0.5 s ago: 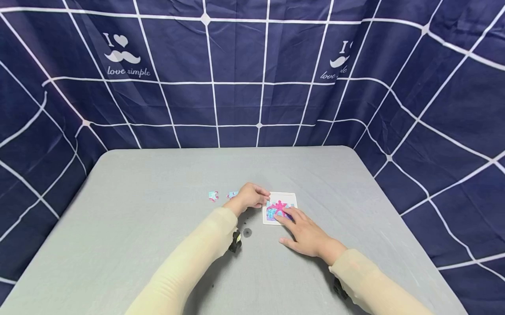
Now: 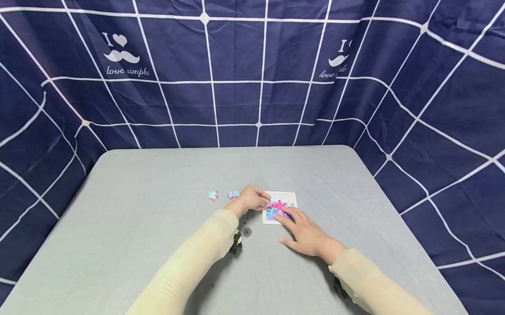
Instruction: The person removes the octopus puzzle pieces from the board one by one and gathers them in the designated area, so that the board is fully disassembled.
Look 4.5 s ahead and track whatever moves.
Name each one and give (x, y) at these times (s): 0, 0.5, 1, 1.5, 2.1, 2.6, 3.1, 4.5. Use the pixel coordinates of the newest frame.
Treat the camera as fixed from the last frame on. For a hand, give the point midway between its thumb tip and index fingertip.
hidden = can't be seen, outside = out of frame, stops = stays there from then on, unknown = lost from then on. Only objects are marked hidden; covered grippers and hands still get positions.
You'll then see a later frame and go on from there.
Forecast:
light blue puzzle piece with pink tentacle: (271, 206) (271, 205) (263, 205) (252, 207) (233, 209) (220, 211) (216, 212) (216, 213)
left hand: (277, 203) (276, 203) (267, 202) (256, 206) (236, 207) (223, 209) stops

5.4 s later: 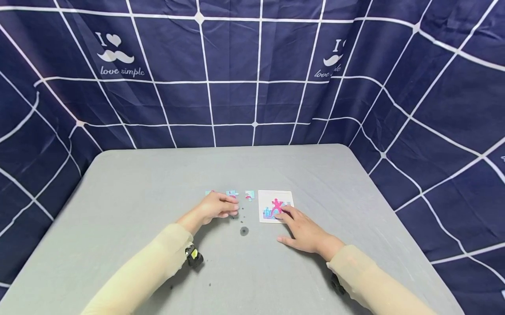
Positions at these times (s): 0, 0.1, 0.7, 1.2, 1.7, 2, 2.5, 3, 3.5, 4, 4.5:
pink octopus body puzzle piece: (277, 205) (277, 205) (277, 205) (277, 205) (277, 205) (277, 205) (277, 205) (277, 205) (277, 204) (276, 203) (266, 202)
left hand: (245, 206) (248, 206) (265, 201) (275, 200) (278, 199) (279, 200) (279, 199) (281, 200) (282, 202) (280, 201) (270, 199)

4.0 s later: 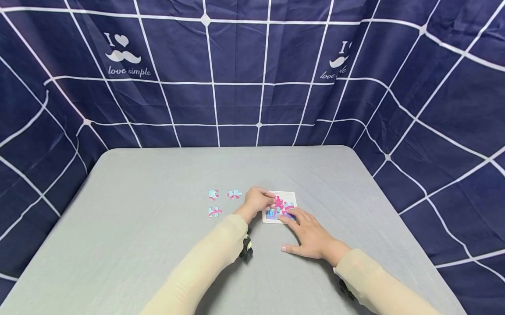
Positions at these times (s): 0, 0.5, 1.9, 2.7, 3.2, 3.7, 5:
pink octopus body puzzle piece: (279, 203) (269, 202) (235, 209) (234, 210) (235, 211) (235, 211) hidden
left hand: (283, 201) (273, 199) (239, 206) (237, 207) (237, 206) (238, 207) (269, 203)

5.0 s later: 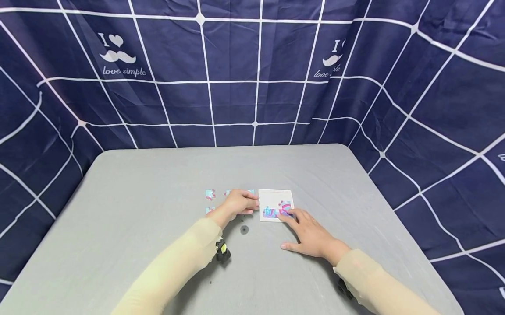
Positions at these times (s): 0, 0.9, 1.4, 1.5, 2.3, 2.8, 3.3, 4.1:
blue puzzle piece with pink arc: (286, 205) (286, 205) (286, 204) (285, 204) (285, 204) (285, 203) (275, 203) (255, 204)
left hand: (266, 202) (283, 202) (287, 202) (287, 202) (290, 203) (289, 202) (279, 201) (259, 202)

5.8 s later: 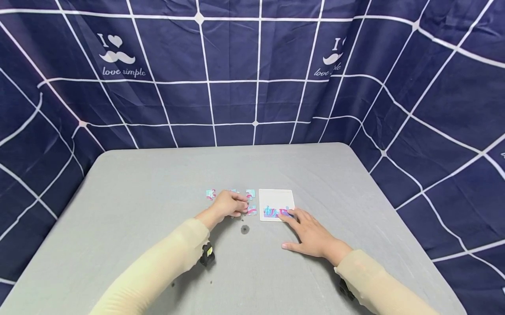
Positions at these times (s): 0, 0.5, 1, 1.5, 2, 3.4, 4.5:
blue and purple corner puzzle piece: (267, 212) (267, 212) (267, 212) (267, 212) (268, 212) (269, 210) (249, 214)
left hand: (254, 205) (263, 206) (271, 206) (274, 206) (274, 206) (274, 210) (255, 214)

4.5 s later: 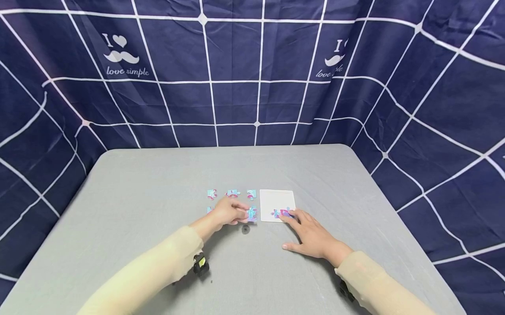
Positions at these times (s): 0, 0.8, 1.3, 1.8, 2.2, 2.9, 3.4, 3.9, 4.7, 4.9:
blue and purple corner puzzle piece: (251, 214) (227, 223) (216, 228) (214, 228) (213, 228) (213, 231) (213, 231) (213, 231) hidden hidden
left hand: (256, 214) (231, 222) (220, 226) (217, 227) (214, 227) (220, 222) (232, 219) (247, 214) (268, 210) (272, 210)

